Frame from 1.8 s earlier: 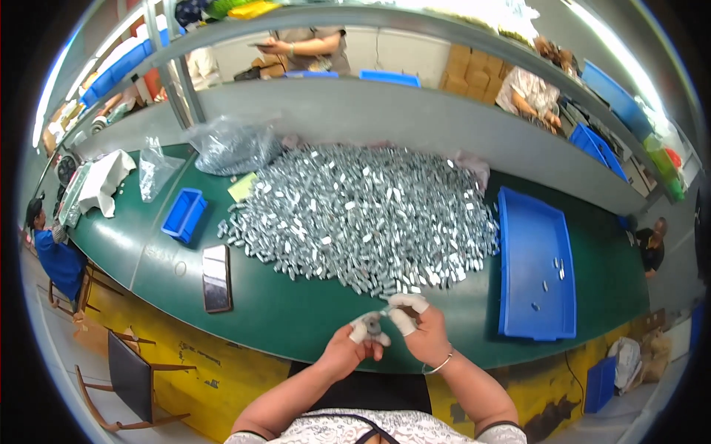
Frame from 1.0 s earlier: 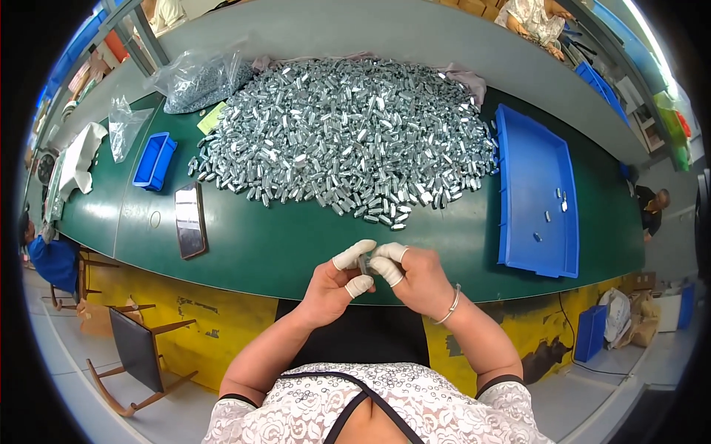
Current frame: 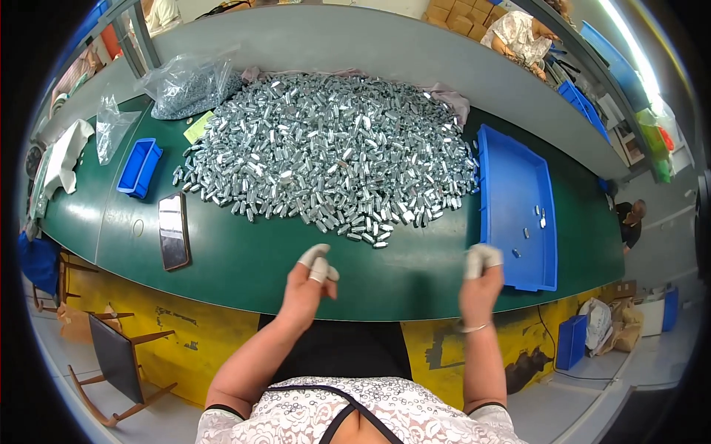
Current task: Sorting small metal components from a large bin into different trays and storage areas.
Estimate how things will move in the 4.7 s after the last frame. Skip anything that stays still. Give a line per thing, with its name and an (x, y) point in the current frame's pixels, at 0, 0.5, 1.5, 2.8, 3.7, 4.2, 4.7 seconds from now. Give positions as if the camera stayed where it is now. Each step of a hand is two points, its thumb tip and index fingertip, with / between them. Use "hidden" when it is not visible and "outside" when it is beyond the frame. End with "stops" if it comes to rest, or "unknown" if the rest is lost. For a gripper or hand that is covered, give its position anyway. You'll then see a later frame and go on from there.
small silver metal stud: (484, 255) (530, 233) stops
small silver metal stud: hidden hidden (398, 242) (356, 279) stops
left hand: (332, 267)/(337, 253) (342, 279)/(344, 263) (340, 277)/(347, 268) (349, 287)/(358, 265) (356, 292)/(362, 267) (356, 290)/(363, 264) (360, 302)/(361, 264)
right hand: (470, 257)/(472, 254) (386, 250)/(385, 238) (396, 247)/(402, 239) (364, 284)/(360, 277) (368, 289)/(365, 282) (367, 286)/(364, 279) (362, 280)/(362, 276)

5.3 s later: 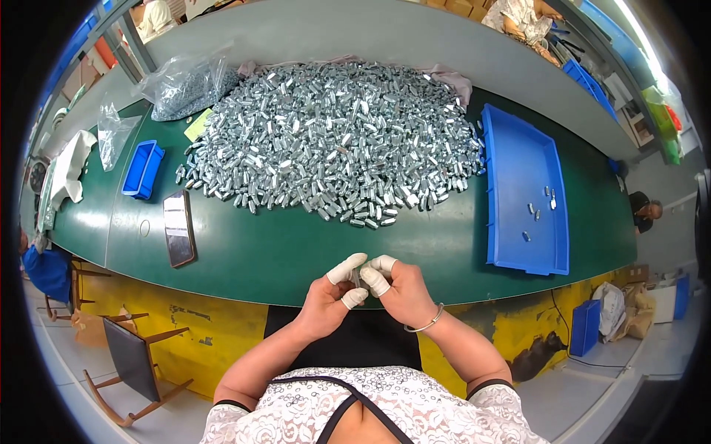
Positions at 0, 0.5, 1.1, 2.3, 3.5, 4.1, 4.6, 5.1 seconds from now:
dark round ring gauge: (357, 276) (357, 269) (363, 278) (358, 271) (338, 258) (321, 278) (326, 264) (310, 263)
small silver metal stud: (362, 274) (364, 267) (368, 277) (363, 271) (346, 256) hidden hidden (383, 259)
left hand: (361, 291)/(363, 256) (364, 283)/(363, 251) (366, 285)/(366, 257) (355, 282)/(364, 252) (347, 272)/(350, 244) (317, 254)/(338, 282) (318, 263)/(328, 261) (302, 263)/(314, 252)
right hand: (366, 274)/(367, 274) (369, 266)/(366, 268) (372, 266)/(372, 275) (366, 255)/(366, 270) (355, 245)/(350, 256) (342, 281)/(322, 273) (336, 265)/(337, 259) (392, 249)/(376, 257)

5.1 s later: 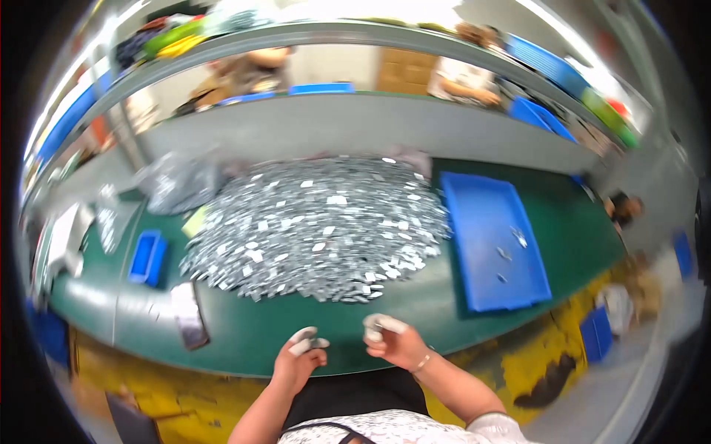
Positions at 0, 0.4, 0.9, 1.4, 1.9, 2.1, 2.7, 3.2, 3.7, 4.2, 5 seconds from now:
dark round ring gauge: (310, 342) (279, 363) (184, 354) (228, 349) hidden hidden hidden hidden hidden hidden hidden
small silver metal stud: (372, 329) (350, 345) (319, 347) (303, 349) (305, 346) (304, 332) (298, 344) (305, 343) (316, 325) (362, 311) (368, 324)
left hand: (303, 343)/(312, 333) (274, 353)/(281, 351) (187, 345)/(186, 337) (227, 338)/(218, 328) (223, 329)/(211, 321) (225, 330)/(219, 320) (224, 329)/(224, 321) (228, 333)/(225, 324) (213, 336)/(207, 329) (226, 332)/(216, 337) (242, 335)/(236, 326)
right hand: (378, 320)/(366, 328) (350, 330)/(346, 345) (314, 337)/(314, 348) (296, 346)/(295, 351) (299, 342)/(296, 348) (306, 328)/(296, 336) (297, 338)/(295, 350) (304, 338)/(302, 348) (322, 322)/(315, 333) (371, 308)/(358, 316) (364, 321)/(358, 322)

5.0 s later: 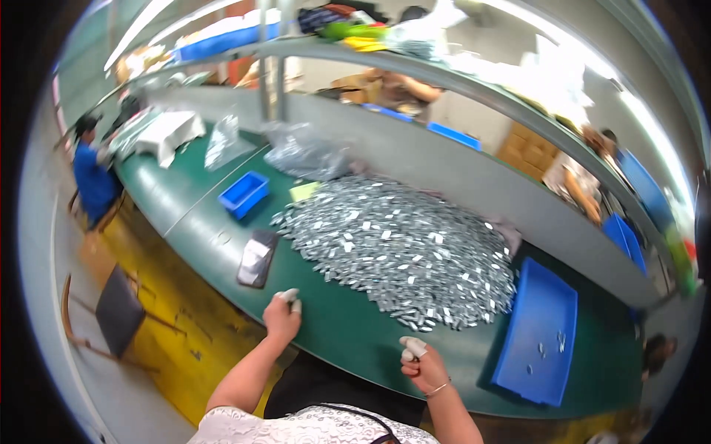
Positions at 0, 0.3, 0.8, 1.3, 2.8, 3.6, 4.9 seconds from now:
dark round ring gauge: hidden hidden hidden hidden (377, 351) (372, 337) (364, 349)
small silver metal stud: (408, 347) (358, 305) (252, 196) (228, 204) hidden hidden hidden
small silver metal stud: hidden hidden hidden hidden (457, 327) (378, 336) (370, 347)
left hand: (293, 302)/(292, 293) (297, 313)/(296, 303) (306, 319)/(305, 308) (304, 311)/(302, 302) (377, 343)/(386, 350) (372, 345)/(382, 328) (365, 361)/(375, 333)
right hand: (407, 343)/(400, 341) (356, 300)/(354, 294) (250, 197)/(253, 194) (301, 301)/(303, 295) (453, 331)/(459, 324) (386, 341)/(385, 333) (374, 345)/(373, 348)

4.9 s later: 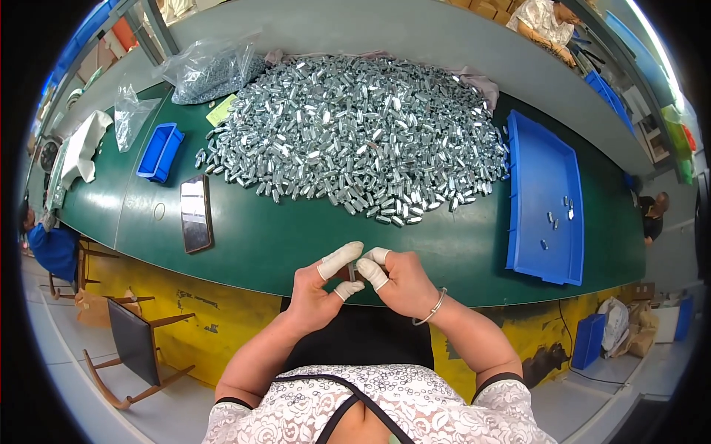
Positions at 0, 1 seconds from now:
dark round ring gauge: (351, 271) (374, 265)
small silver metal stud: (357, 268) (381, 263)
left hand: (357, 286)/(357, 248) (379, 277)/(377, 249)
right hand: (361, 265)/(362, 267) (382, 262)/(384, 271)

